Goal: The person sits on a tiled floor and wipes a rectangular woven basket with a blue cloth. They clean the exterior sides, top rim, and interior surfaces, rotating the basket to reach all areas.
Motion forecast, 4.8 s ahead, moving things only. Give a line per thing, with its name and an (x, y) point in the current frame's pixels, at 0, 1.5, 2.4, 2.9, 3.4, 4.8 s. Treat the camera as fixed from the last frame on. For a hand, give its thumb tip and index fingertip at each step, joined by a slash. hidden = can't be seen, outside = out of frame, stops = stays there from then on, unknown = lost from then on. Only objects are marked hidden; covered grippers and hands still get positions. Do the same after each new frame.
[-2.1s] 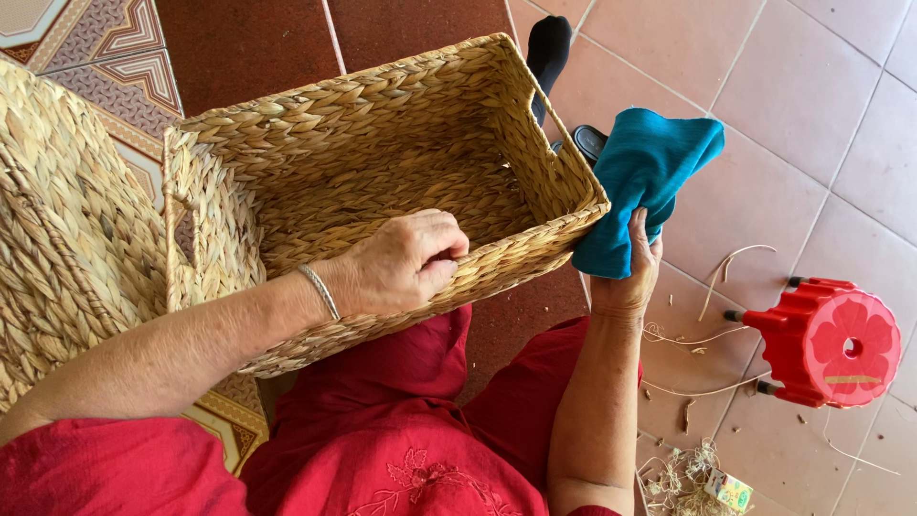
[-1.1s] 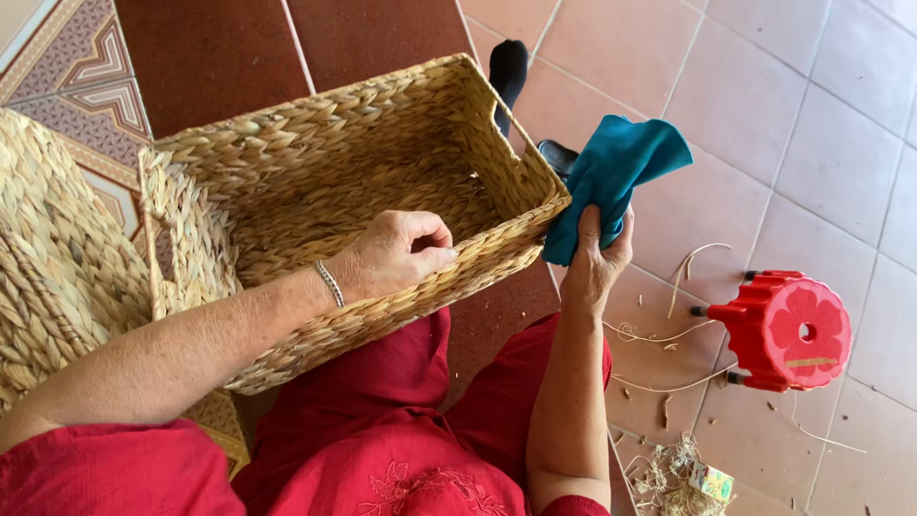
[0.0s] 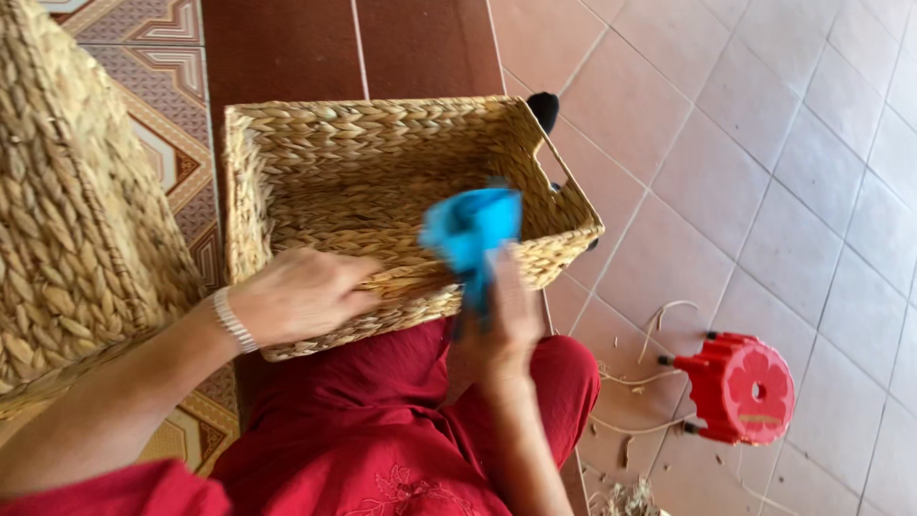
rectangular woven basket: (394, 215) (396, 192) (365, 203) (350, 179) (350, 173) (403, 211)
blue cloth: (473, 236) (330, 349) (552, 240) (345, 288) (360, 269) (515, 249)
left hand: (376, 304)/(374, 265) (335, 297)/(322, 289) (336, 279)/(317, 272) (311, 259)/(301, 236) (317, 255)/(308, 234) (470, 330)/(479, 278)
right hand: (477, 282)/(490, 249) (375, 352)/(358, 338) (515, 251)/(551, 237) (376, 296)/(374, 284) (377, 287)/(392, 263) (490, 276)/(510, 252)

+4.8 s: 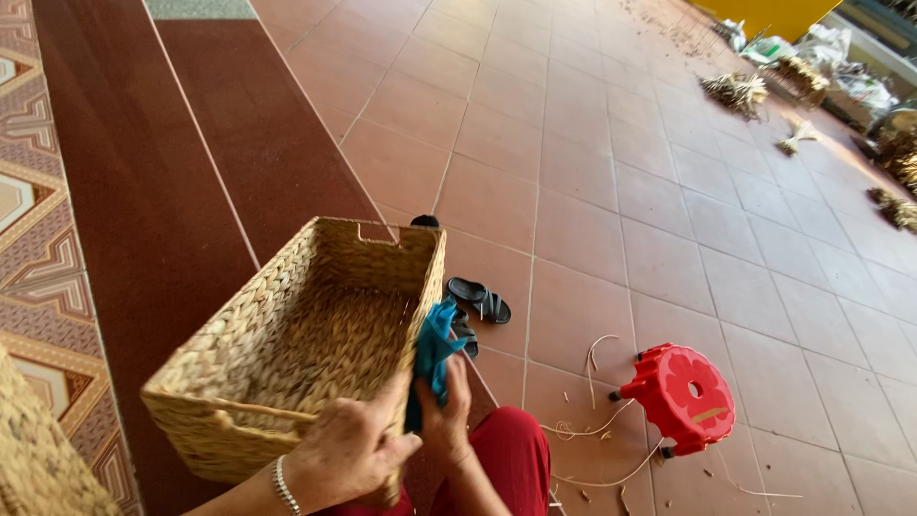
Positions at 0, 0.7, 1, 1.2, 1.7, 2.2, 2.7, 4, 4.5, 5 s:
rectangular woven basket: (315, 351) (368, 344) (413, 336) (424, 330) (406, 320) (397, 319) (388, 312) (392, 310) (402, 310) (402, 302)
blue cloth: (436, 347) (480, 318) (597, 374) (522, 368) (537, 338) (546, 329) (515, 332) (532, 309) (462, 361) (422, 419)
left hand: (414, 438)/(407, 386) (306, 388)/(269, 398) (406, 371)/(366, 392) (438, 366)/(400, 387) (426, 378)/(396, 381) (427, 367)/(403, 382) (423, 366)/(407, 374) (421, 377)/(392, 393) stops
right hand: (423, 380)/(432, 351) (470, 352)/(480, 327) (561, 377)/(594, 373) (499, 399)/(524, 379) (515, 367)/(543, 344) (528, 348)/(556, 326) (503, 360)/(521, 338) (515, 343)/(544, 313) (473, 403)/(486, 371) (429, 460)/(447, 419)

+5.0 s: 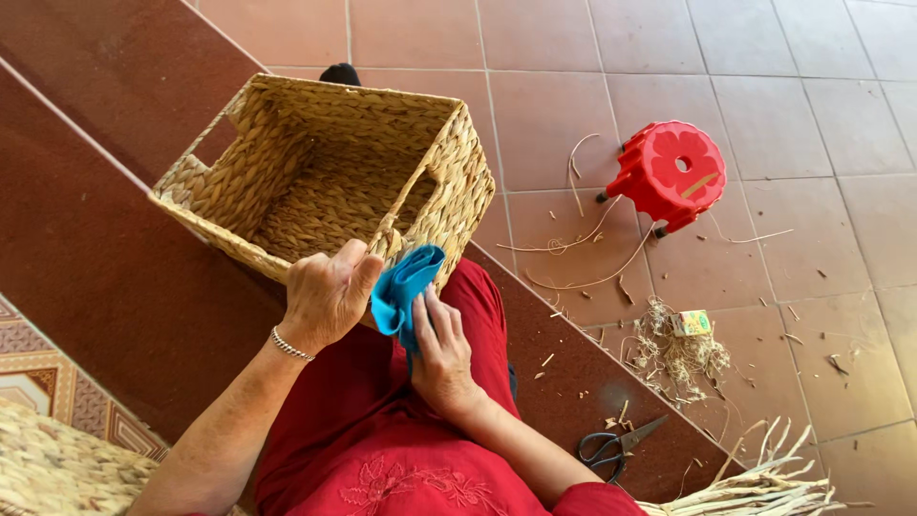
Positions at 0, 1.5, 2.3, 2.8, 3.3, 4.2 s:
rectangular woven basket: (330, 186) (316, 194) (301, 190) (318, 201) stops
blue cloth: (405, 291) (411, 248) (469, 173) (436, 213) (460, 241) (459, 211)
left hand: (380, 261)/(356, 277) (374, 259)/(360, 264) (373, 252)/(355, 256) (402, 252)/(383, 258) (421, 242)/(397, 244) (419, 243)/(398, 250)
right hand: (426, 321)/(428, 284) (426, 288)/(440, 247) (461, 209)/(483, 171) (444, 250)/(452, 213) (456, 267)/(473, 229) (459, 244)/(473, 211)

